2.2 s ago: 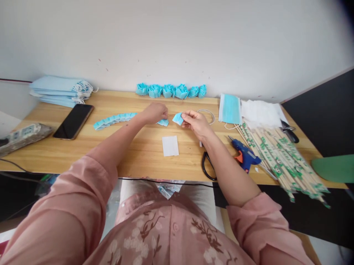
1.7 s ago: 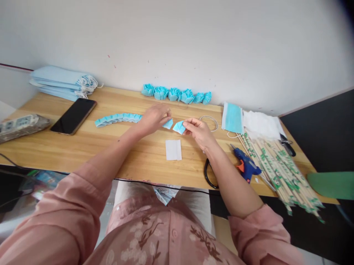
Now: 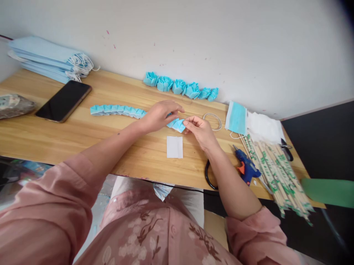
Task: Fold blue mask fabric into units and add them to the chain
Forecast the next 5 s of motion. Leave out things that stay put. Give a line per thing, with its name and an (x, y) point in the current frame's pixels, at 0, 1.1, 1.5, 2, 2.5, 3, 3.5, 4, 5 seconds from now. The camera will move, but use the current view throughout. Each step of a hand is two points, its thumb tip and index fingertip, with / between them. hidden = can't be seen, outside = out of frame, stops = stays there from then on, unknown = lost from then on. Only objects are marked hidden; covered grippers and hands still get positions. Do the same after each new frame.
chain of folded blue fabric units: (133, 112) (133, 112) (133, 112) (136, 114) (146, 118) (143, 118) (144, 118) (151, 115) (148, 110)
folded blue fabric unit: (180, 126) (180, 126) (180, 127) (183, 128) (187, 128) (184, 130) (185, 130) (184, 125) (170, 123)
left hand: (178, 115)/(183, 113) (178, 115)/(183, 113) (179, 116)/(184, 114) (179, 105)/(178, 108) (178, 131)/(179, 135) (176, 126)/(175, 129) (178, 129)/(177, 133) (120, 113)/(120, 114) (146, 113)/(154, 104)
right hand: (182, 121)/(184, 123) (182, 120)/(183, 123) (182, 121)/(180, 123) (182, 125)/(182, 126) (185, 123)/(185, 126) (185, 122)/(183, 126) (183, 125)/(186, 128) (186, 120)/(186, 115) (201, 110)/(194, 109)

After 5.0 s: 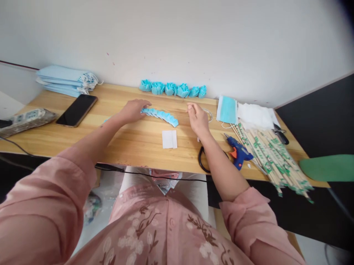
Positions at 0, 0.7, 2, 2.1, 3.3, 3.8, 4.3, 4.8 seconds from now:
chain of folded blue fabric units: (145, 111) (125, 112) stops
white and blue mask fabric square: (169, 139) (169, 139) (160, 157) (160, 159) (156, 156) (161, 158) (176, 111) (173, 109)
left hand: (144, 114)/(150, 106) (158, 142)/(162, 140) (157, 174)/(158, 166) (156, 173)/(157, 168) (149, 162)/(147, 165) (164, 176)/(170, 173) (175, 113)/(177, 116) (173, 109)/(170, 116)
right hand: (189, 105)/(185, 105) (184, 101)/(181, 107) (169, 162)/(167, 163) (170, 166)/(167, 167) (161, 171)/(159, 162) (171, 160)/(168, 161) (180, 123)/(177, 119) (172, 113)/(173, 103)

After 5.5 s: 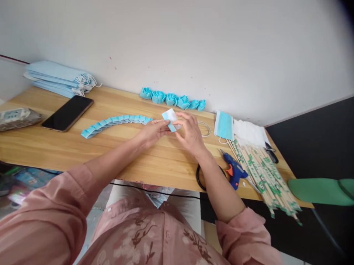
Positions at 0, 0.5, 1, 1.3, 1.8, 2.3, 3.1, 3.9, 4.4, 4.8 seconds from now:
white and blue mask fabric square: (171, 119) (171, 119) (170, 119) (171, 118) (171, 120) (172, 121) (177, 120) (175, 127) (171, 129) (170, 129)
left hand: (171, 121)/(173, 122) (171, 120)/(172, 122) (171, 121)/(172, 122) (173, 122)/(174, 121) (175, 126)/(175, 124) (176, 127)/(176, 124) (174, 123)/(171, 125) (173, 125)/(171, 129) stops
right hand: (177, 130)/(172, 124) (177, 129)/(171, 128) (175, 127)/(175, 128) (177, 126)/(176, 126) (177, 126)/(177, 127) (178, 125)/(179, 127) (172, 128)/(177, 114) (178, 124)/(179, 124) (178, 128)/(176, 126) (179, 130)/(174, 128)

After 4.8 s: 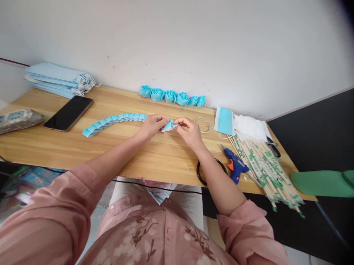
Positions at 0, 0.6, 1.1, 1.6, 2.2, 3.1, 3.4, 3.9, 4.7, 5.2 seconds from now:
white and blue mask fabric square: (169, 126) (168, 127) (169, 126) (176, 124) (174, 116) (176, 122) stops
right hand: (178, 126)/(173, 125) (176, 126)/(171, 125) (173, 124)/(173, 117) (180, 118)/(181, 113) (177, 121)/(177, 124) stops

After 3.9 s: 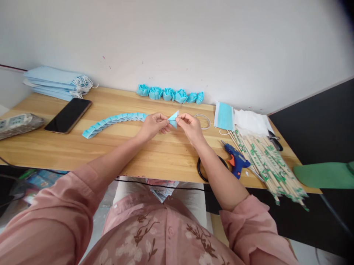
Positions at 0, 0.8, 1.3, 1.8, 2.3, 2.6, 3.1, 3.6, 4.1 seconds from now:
left hand: (171, 122)/(167, 122) (174, 119)/(168, 121) (174, 120)/(171, 126) (174, 121)/(171, 128) (174, 122)/(171, 126) (173, 119)/(169, 122) (174, 119)/(170, 123) (174, 119)/(170, 124) (168, 113)/(167, 120)

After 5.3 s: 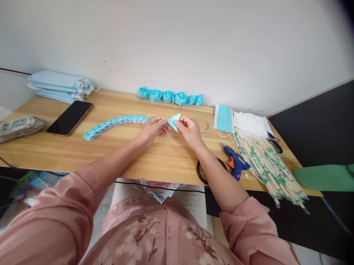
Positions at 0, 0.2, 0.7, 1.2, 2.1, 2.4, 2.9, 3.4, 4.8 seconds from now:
left hand: (170, 119)/(167, 124) (169, 115)/(168, 122) (173, 116)/(169, 125) (177, 124)/(171, 129) (169, 115)/(166, 122) (171, 117)/(167, 122) (174, 118)/(168, 123) stops
right hand: (174, 121)/(178, 127) (175, 120)/(178, 126) (174, 121)/(178, 126) (174, 120)/(176, 125) (173, 125)/(169, 124) (172, 124)/(171, 125) (172, 124)/(174, 126) (172, 124)/(177, 110) (172, 124)/(174, 123)

